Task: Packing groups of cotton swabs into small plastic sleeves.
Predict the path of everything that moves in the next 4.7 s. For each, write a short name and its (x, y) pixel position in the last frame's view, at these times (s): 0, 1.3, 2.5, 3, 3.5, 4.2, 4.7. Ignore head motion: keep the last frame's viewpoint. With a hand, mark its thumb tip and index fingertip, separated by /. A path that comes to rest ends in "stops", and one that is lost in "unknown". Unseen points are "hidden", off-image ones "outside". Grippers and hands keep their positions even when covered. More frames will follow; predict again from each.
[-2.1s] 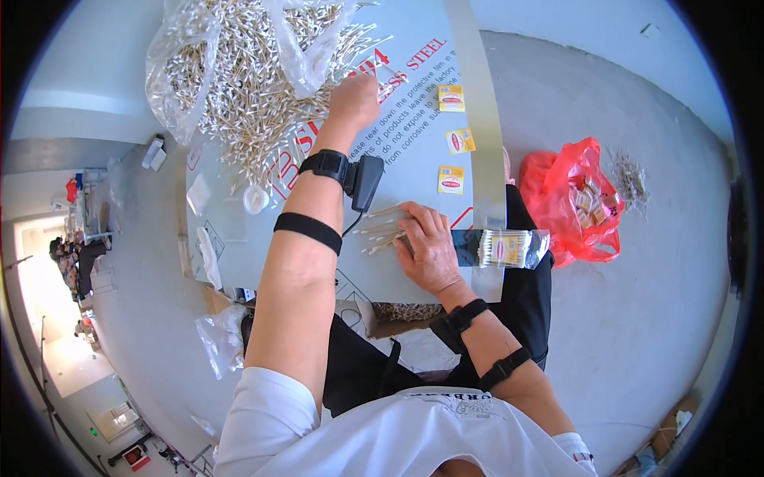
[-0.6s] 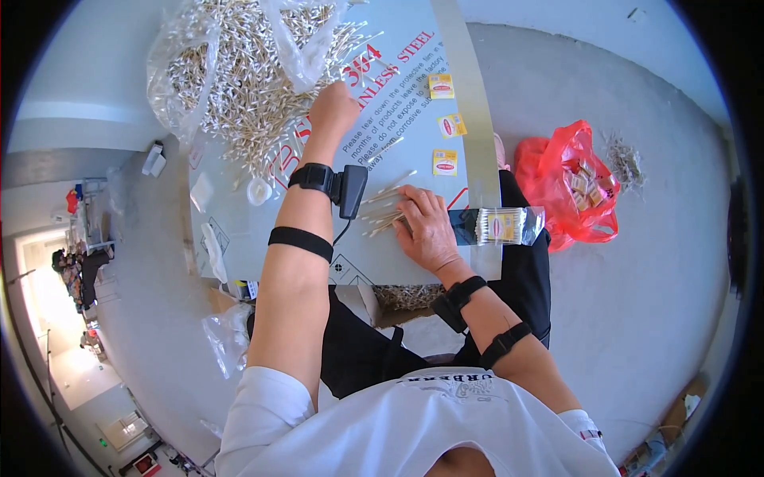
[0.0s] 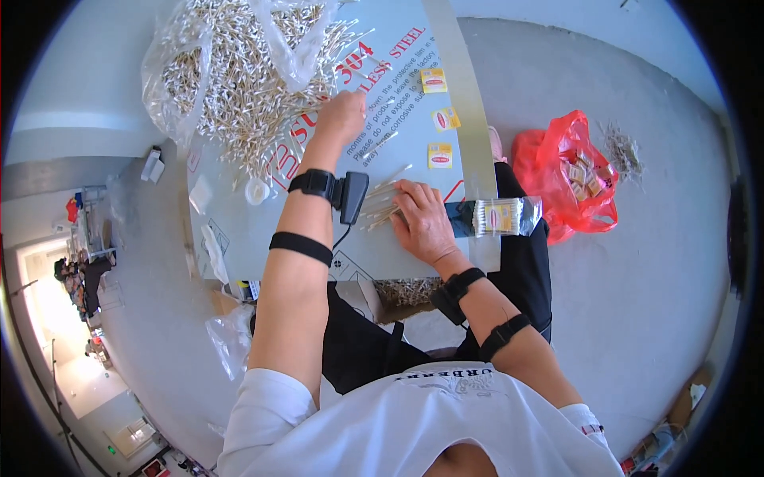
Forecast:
bunch of cotton swabs: (382, 204) (408, 212) (423, 206) (422, 207) (422, 208) (424, 212) hidden
left hand: (358, 113)/(361, 110) (388, 209)/(369, 184) (425, 234)/(406, 193) stops
right hand: (399, 218)/(399, 202) (430, 193)/(430, 175) (437, 219)/(427, 197) (445, 239)/(438, 214) (436, 197)/(444, 167) (433, 226)/(424, 202) unknown

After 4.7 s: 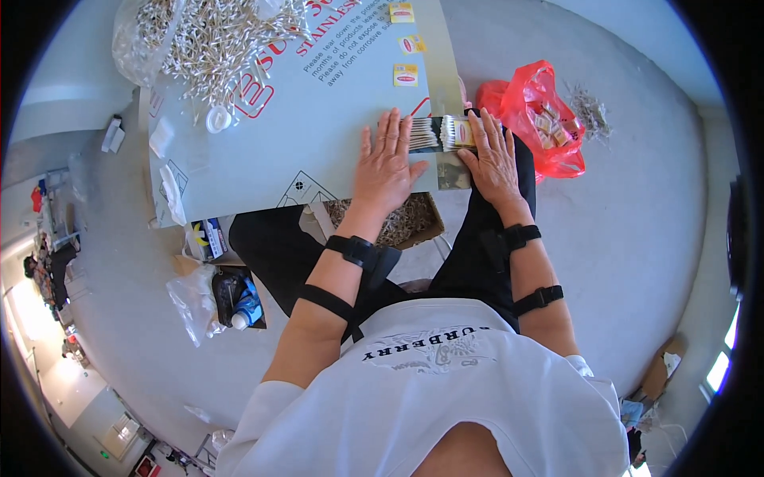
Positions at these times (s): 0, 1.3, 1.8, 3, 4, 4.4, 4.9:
clear plastic sleeve with yellow label: hidden (465, 131) (467, 127) (480, 130) (485, 132) (483, 131) (473, 133)

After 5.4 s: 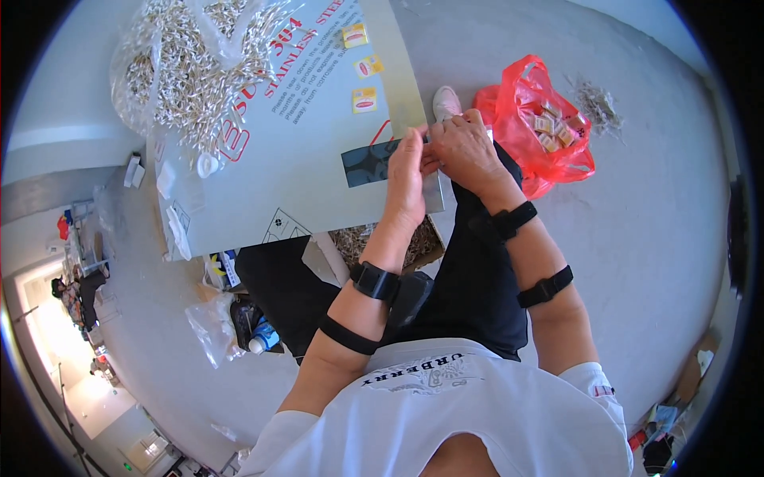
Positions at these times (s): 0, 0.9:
clear plastic sleeve with yellow label: (434, 145) (463, 145)
right hand: (444, 146)/(445, 139) (505, 112)/(495, 101)

